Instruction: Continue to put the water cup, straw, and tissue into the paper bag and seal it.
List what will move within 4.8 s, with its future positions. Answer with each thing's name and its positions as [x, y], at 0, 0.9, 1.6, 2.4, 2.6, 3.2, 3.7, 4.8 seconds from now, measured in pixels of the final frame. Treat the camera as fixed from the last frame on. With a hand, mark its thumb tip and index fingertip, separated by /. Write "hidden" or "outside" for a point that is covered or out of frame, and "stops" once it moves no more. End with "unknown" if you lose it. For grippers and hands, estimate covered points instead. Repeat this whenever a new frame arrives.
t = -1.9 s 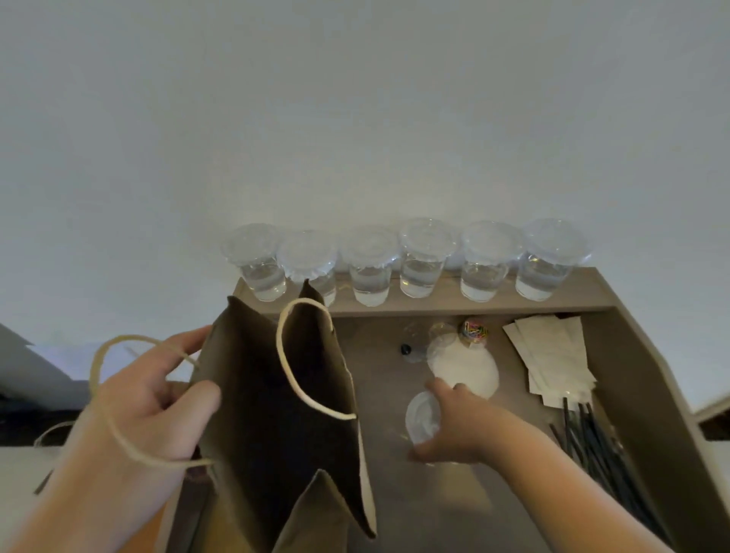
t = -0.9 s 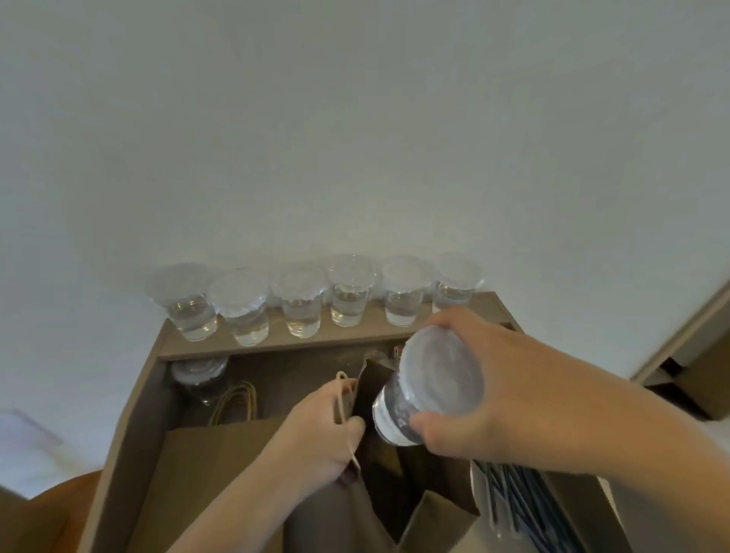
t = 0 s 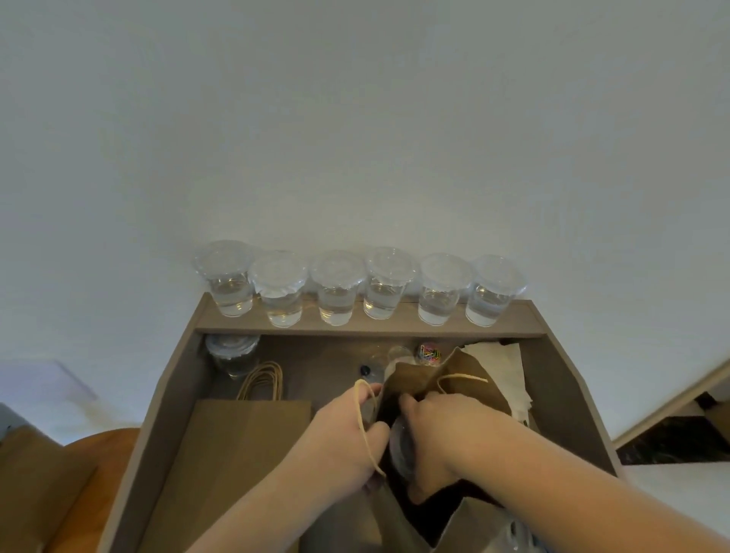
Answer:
brown paper bag with handles: [439, 468] [410, 459] [431, 464] [413, 470] [423, 474] [425, 465] [429, 467] [448, 449]
clear lidded water cup: [407, 447] [421, 460] stops
white tissue: [502, 371] [502, 371] [502, 371] [502, 371] [502, 371] [502, 371] [502, 371] [542, 321]
left hand: [381, 427]/[401, 394] [367, 415]/[375, 376] [398, 413]/[401, 380] [387, 412]/[388, 383] [379, 402]/[384, 381] [388, 419]/[397, 393] [351, 464]/[376, 443] [394, 461]/[409, 382]
right hand: [414, 494]/[401, 406] [547, 363]/[527, 360] [498, 487]/[512, 499] [433, 446]/[416, 438] [442, 431]/[421, 405] [464, 535]/[458, 499] [498, 435]/[488, 420] [564, 331]/[548, 335]

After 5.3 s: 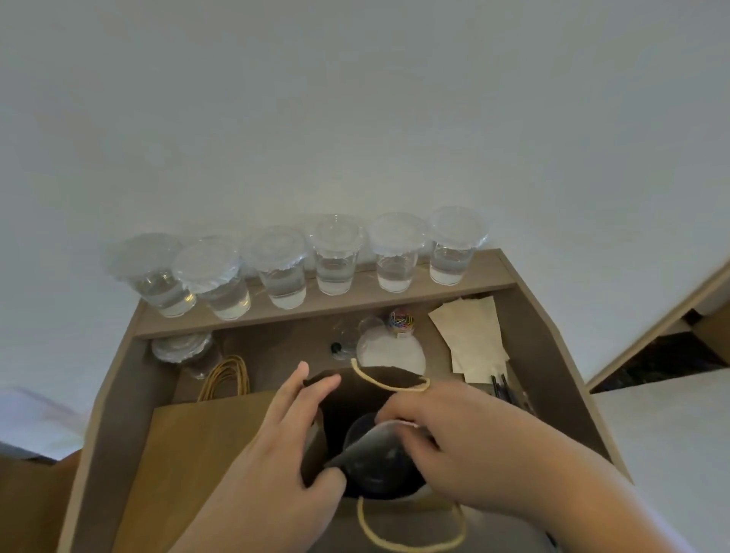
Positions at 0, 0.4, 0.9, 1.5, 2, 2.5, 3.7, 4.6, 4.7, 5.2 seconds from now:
brown paper bag with handles: [376, 462] [399, 449] [396, 448] [395, 453] [391, 456] [359, 451] [349, 457] [346, 465] stops
white tissue: [376, 450] [403, 428] [403, 428] hidden hidden hidden hidden hidden hidden hidden
small yellow paper clip: hidden hidden hidden hidden hidden hidden [394, 318] [380, 364] [372, 360] [338, 363]
left hand: [331, 474]/[349, 372] [337, 511]/[294, 368] [360, 462]/[336, 380] [363, 428]/[354, 405] [352, 420]/[361, 413] [308, 420]/[313, 405] [292, 453]/[295, 413] [233, 402]/[277, 377] [250, 367]/[286, 353] [333, 361]/[331, 370]
right hand: [388, 421]/[366, 411] [493, 494]/[486, 439] [462, 472]/[459, 437] [447, 434]/[437, 379] [438, 410]/[419, 399] [418, 351]/[408, 353] [393, 318]/[398, 329] [385, 375]/[385, 371] [375, 372]/[371, 362] [340, 372]/[332, 357]

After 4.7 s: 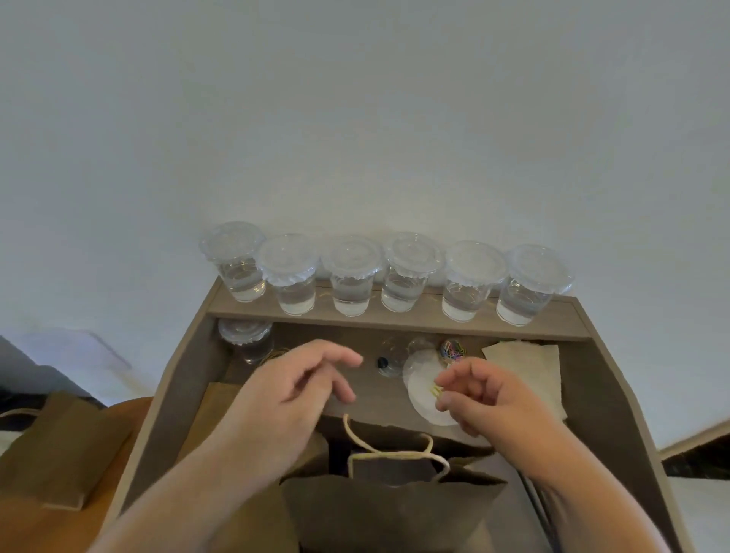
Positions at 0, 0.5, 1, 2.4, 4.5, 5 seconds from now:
brown paper bag with handles: [388, 490] [388, 490] [388, 490] [385, 505] hidden outside
small yellow paper clip: [437, 390] [417, 381] [414, 388] [392, 438] outside outside
left hand: [324, 372]/[361, 365] [406, 384]/[402, 393] [305, 429]/[369, 400] [398, 455]/[397, 450] unknown
right hand: [439, 403]/[436, 392] [416, 399]/[407, 380] [420, 398]/[421, 398] [394, 439]/[397, 446] unknown

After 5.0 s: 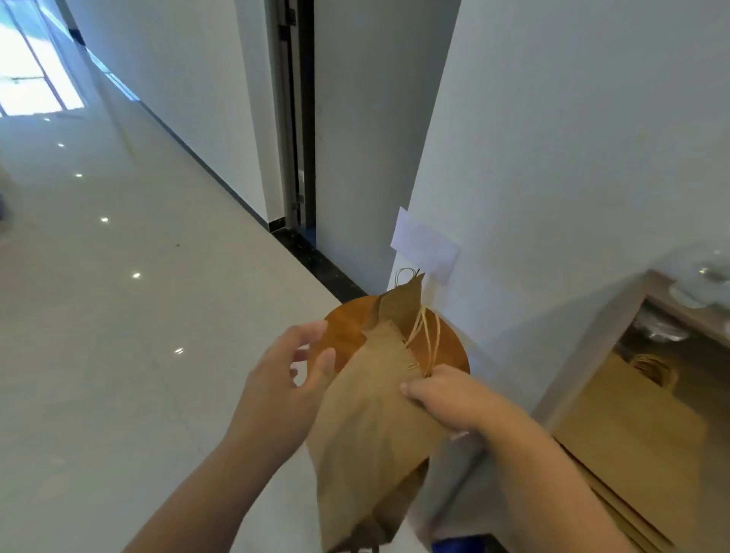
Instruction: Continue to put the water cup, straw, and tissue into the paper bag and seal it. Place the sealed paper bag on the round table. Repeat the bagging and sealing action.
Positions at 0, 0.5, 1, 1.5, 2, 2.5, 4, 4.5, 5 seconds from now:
brown paper bag with handles: [374, 433] [424, 313] [420, 314] [424, 322] stops
brown paper bag with handles: [633, 439] [633, 439] [633, 439] [633, 439] [633, 439] [633, 439] outside outside outside
left hand: [333, 350]/[330, 326] [312, 268]/[322, 253] [332, 248]/[341, 238] [413, 259]/[422, 235] [578, 397]/[616, 364] [665, 552]/[658, 492] unknown
right hand: [402, 388]/[415, 409] [430, 316]/[427, 318] [406, 304]/[410, 321] [461, 281]/[464, 283] [675, 500]/[708, 498] outside outside outside outside

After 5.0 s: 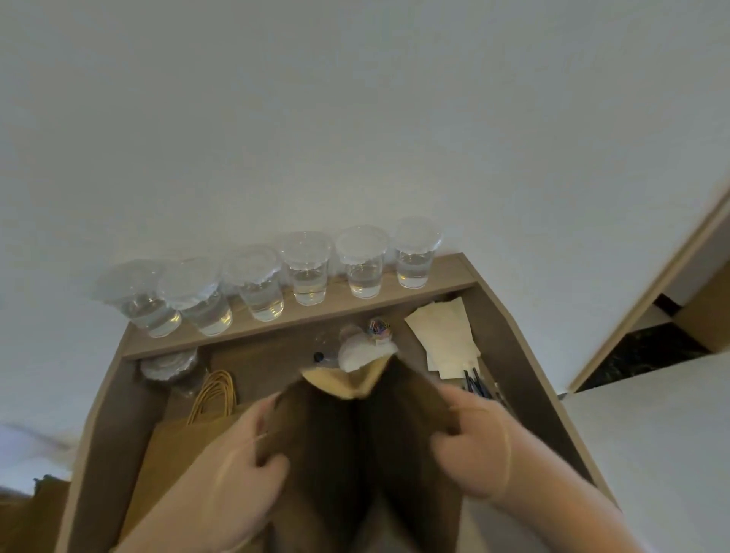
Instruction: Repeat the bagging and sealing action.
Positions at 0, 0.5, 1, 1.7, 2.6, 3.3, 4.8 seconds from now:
brown paper bag with handles: [365, 456] [340, 476] [329, 461] [322, 446] [325, 473] [319, 481] [329, 457]
clear lidded water cup: [416, 253] [416, 253] [416, 253] [416, 253] [268, 322] [284, 444] [322, 466]
left hand: [286, 453]/[304, 400] [283, 466]/[289, 476] [258, 450]/[265, 468] [263, 423]/[265, 407] [269, 427]/[272, 420] [254, 437]/[258, 419] [274, 425]/[268, 391]
right hand: [429, 445]/[402, 417] [364, 441]/[359, 414] [437, 424]/[435, 414] [407, 254]/[413, 230] [185, 350]/[234, 257] [281, 492]/[244, 402] [440, 419]/[454, 410]

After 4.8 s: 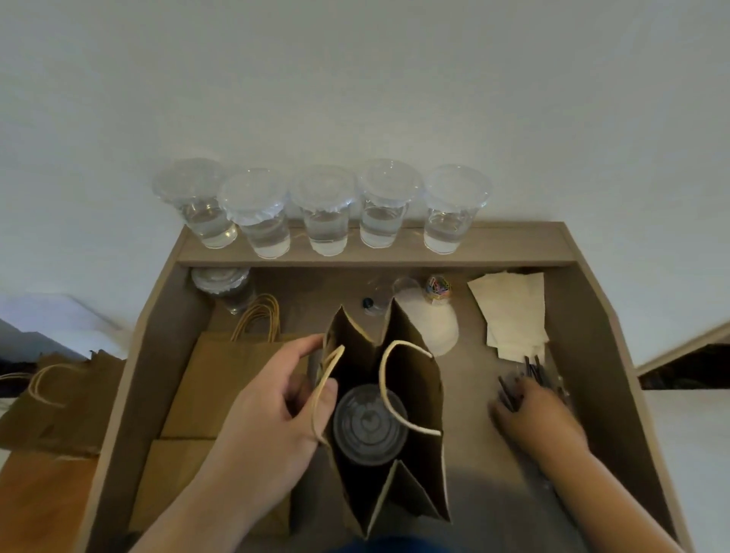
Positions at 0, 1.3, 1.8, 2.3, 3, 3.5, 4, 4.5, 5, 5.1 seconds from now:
brown paper bag with handles: [382, 422] [362, 424] [368, 416] [375, 410] [372, 415] [373, 407] [372, 425] [392, 413] [397, 429] [394, 429]
wrapped black straw: [519, 405] [473, 267] hidden hidden hidden hidden hidden hidden hidden hidden
white tissue: [512, 314] [512, 314] [512, 314] [512, 303] [544, 279] [365, 425] [377, 394] [385, 420] stops
left hand: [336, 381]/[334, 342] [304, 374]/[305, 345] [315, 373]/[316, 344] [332, 376]/[333, 348] [323, 371]/[324, 346] [322, 386]/[318, 353] [316, 373]/[315, 343] [348, 382]/[353, 333] [346, 485]/[348, 433] [354, 483]/[336, 417]
right hand: [491, 401]/[506, 394] [555, 187]/[516, 203] [437, 215]/[411, 216] [498, 329]/[506, 321] [583, 267]/[566, 284] [402, 356]/[385, 384] [368, 405]/[354, 357] unknown

